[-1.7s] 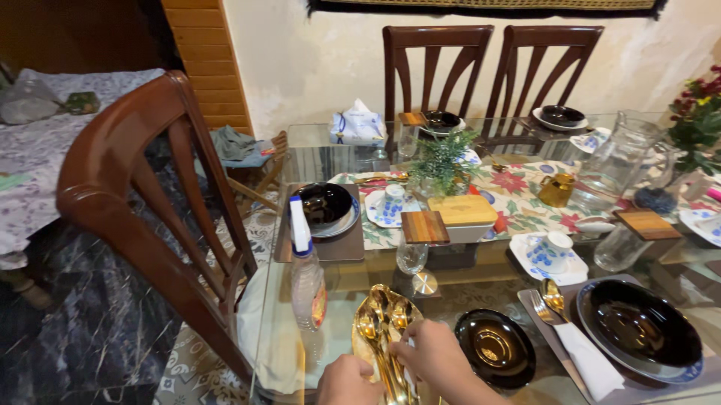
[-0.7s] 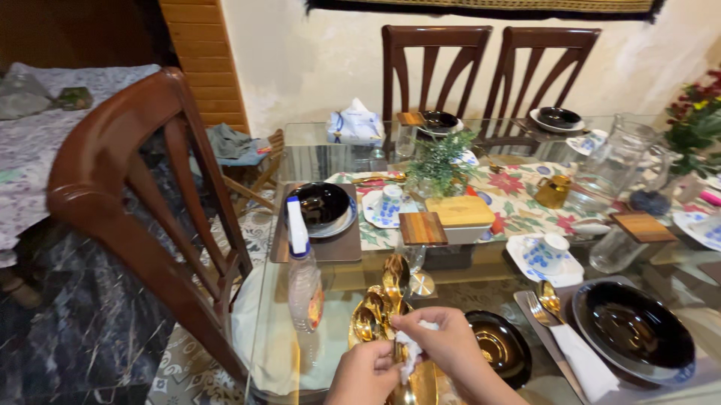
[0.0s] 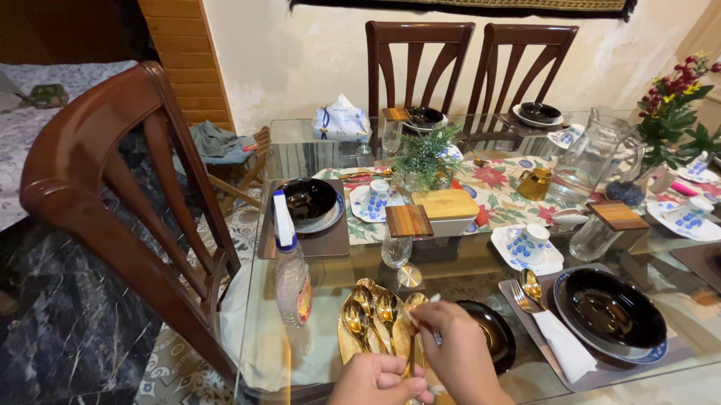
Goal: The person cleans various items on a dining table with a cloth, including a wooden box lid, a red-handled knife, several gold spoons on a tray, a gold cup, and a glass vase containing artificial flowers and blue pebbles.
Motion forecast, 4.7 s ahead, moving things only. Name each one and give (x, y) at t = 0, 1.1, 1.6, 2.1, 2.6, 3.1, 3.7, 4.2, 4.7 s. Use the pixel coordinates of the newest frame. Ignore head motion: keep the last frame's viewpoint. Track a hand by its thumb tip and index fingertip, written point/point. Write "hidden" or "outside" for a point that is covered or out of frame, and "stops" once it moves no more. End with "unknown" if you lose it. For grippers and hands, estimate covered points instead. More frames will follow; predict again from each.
small white cloth: (434, 304) (428, 331) (423, 343) (414, 341) (405, 338) (393, 335) (432, 284) (418, 305) (415, 312)
gold spoon: (413, 335) (366, 346) (363, 340) (366, 346) stops
gold spoon: hidden hidden (376, 326) (371, 325) (376, 325) (369, 289) (395, 329) (398, 344) (395, 347)
left hand: (417, 384)/(421, 378) (386, 374)/(384, 369) (382, 365)/(374, 377) (381, 378)/(358, 365) (379, 377)/(360, 361) (387, 348)/(384, 324) (383, 362)/(399, 357) (389, 369)/(402, 367) (381, 376)/(394, 373)
right hand: (422, 324)/(416, 309) (423, 333)/(419, 323) (424, 342)/(416, 333) (373, 344)/(385, 347) (375, 340)/(391, 347) (375, 304)/(373, 316) (436, 294)/(433, 280) (419, 326)/(412, 311) (418, 329)/(410, 318)

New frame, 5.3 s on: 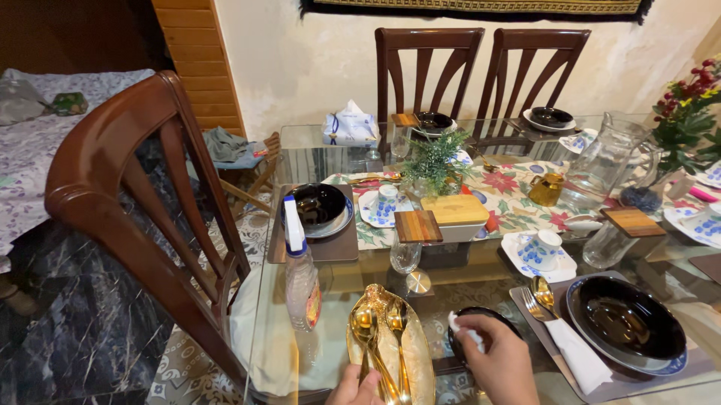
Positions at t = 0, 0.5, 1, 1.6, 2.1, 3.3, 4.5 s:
small white cloth: (462, 327) (465, 336) (471, 340) (460, 345) hidden hidden hidden
gold spoon: (365, 351) (371, 352) (375, 354) (378, 350) (380, 343) (381, 350) (511, 152)
gold spoon: (400, 347) (400, 347) (400, 347) (400, 347) (398, 340) (396, 347) (518, 150)
left hand: (371, 379)/(375, 368) (395, 377)/(387, 368) (401, 389)/(394, 372) (384, 368)/(359, 346) (396, 371)/(363, 324) (393, 378)/(374, 340) (356, 379)/(350, 347)
right hand: (462, 332)/(464, 321) (460, 338)/(461, 328) (465, 339)/(469, 330) (456, 348)/(452, 331) (419, 382)/(396, 361) (438, 382)/(414, 369) (428, 390)/(435, 355)

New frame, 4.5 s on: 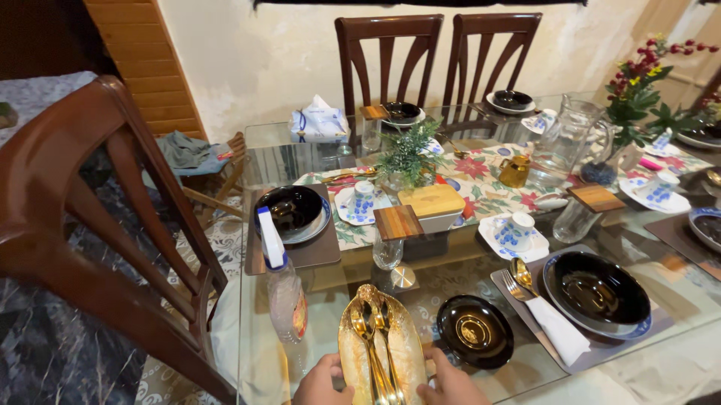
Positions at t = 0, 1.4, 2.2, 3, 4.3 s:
gold leaf-shaped tray: (381, 352) (487, 222) (485, 160) (475, 181) (475, 182)
left hand: (349, 389)/(340, 356) (456, 231)/(447, 212) (477, 222)/(472, 207) (454, 221)/(458, 213) (417, 228)/(421, 220)
right hand: (422, 389)/(425, 353) (521, 237)/(524, 224) (511, 168)/(506, 161) (499, 188)/(499, 184) (449, 152)/(461, 138)

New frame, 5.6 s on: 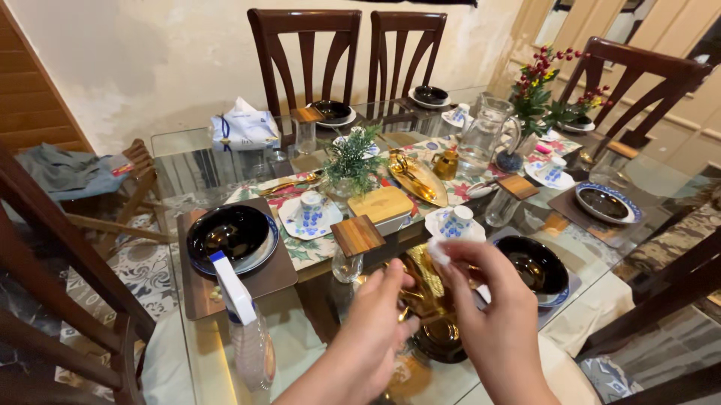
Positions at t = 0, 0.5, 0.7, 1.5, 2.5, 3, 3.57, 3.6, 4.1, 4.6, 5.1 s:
small white cloth: (439, 251) (455, 248) (498, 252) (501, 284) (520, 243) (537, 225) (563, 216) (556, 221) (590, 222) (664, 210) (630, 211)
textured gold cup with white interior: (426, 281) (446, 290) (468, 271) (437, 261) (459, 271) (501, 253) (518, 237) (515, 235) (537, 235) (607, 250) (593, 270)
left hand: (389, 267)/(406, 286) (415, 271)/(434, 294) (416, 258)/(436, 283) (399, 268)/(437, 267) (433, 263)/(466, 273) (464, 196)/(520, 255) (482, 177)/(531, 205) (479, 176)/(529, 204) (591, 228)/(543, 191) (719, 352)/(606, 177) (658, 371)/(612, 201)
right hand: (452, 273)/(462, 242) (480, 278)/(473, 248) (509, 292)/(492, 250) (511, 307)/(505, 279) (526, 266)/(522, 250) (539, 251)/(535, 235) (582, 248)/(580, 224) (578, 252)/(576, 227) (593, 247)/(598, 228) (663, 232)/(684, 201) (668, 234)/(653, 185)

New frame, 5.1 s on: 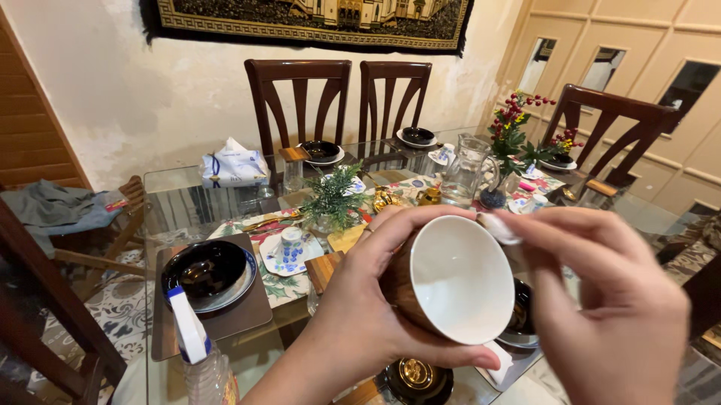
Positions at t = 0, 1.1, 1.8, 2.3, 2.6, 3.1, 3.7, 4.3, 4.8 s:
small white cloth: (498, 228) (464, 262) (424, 249) (441, 260) (455, 258) (406, 280) (422, 252) (490, 246) (431, 269)
textured gold cup with white interior: (451, 279) (401, 259) (404, 261) (381, 245) (382, 266) (381, 270) (390, 270) (380, 259) (392, 266)
left hand: (496, 364)/(467, 219) (374, 248)/(408, 219) (349, 239)/(401, 220) (312, 227)/(391, 220) (340, 239)/(384, 252) (344, 243)/(388, 255) (355, 244)/(402, 259) (336, 235)/(391, 248) (353, 239)/(405, 256)
right hand: (528, 246)/(510, 206) (472, 274)/(468, 243) (457, 269)/(451, 243) (458, 284)/(459, 260) (464, 274)/(474, 247) (429, 299)/(414, 278) (442, 272)/(436, 258) (504, 245)/(504, 209) (443, 280)/(440, 254)

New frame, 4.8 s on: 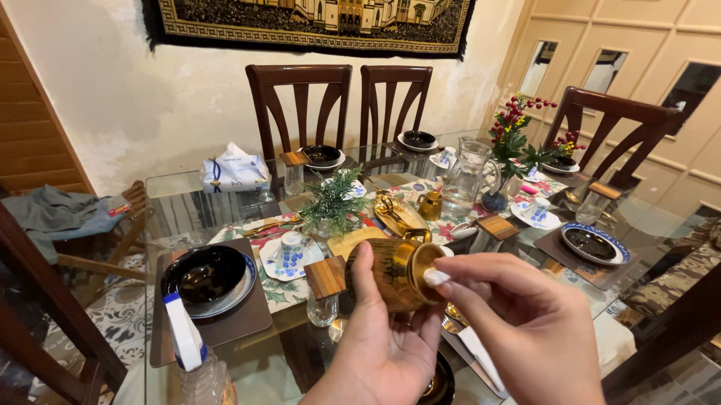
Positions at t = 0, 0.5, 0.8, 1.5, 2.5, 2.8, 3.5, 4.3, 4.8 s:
small white cloth: (436, 278) (429, 285) (436, 286) (459, 285) (451, 285) (467, 263) (487, 269) (515, 291) hidden
textured gold cup with white interior: (397, 275) (400, 274) (387, 281) (401, 264) (401, 258) (410, 259) (430, 248) (428, 265) (377, 294)
left hand: (357, 246)/(409, 264) (363, 247)/(414, 266) (357, 248)/(396, 266) (381, 235)/(411, 261) (374, 239)/(413, 247) (385, 232)/(418, 251) (417, 222)/(441, 242) (470, 305)/(420, 218) (370, 272)/(379, 270)
right hand: (449, 290)/(445, 263) (441, 300)/(436, 280) (452, 293)/(448, 276) (465, 283)/(468, 269) (458, 288)/(458, 275) (474, 269)/(474, 254) (487, 280)/(488, 261) (538, 286)/(534, 264) (466, 314)/(451, 310)

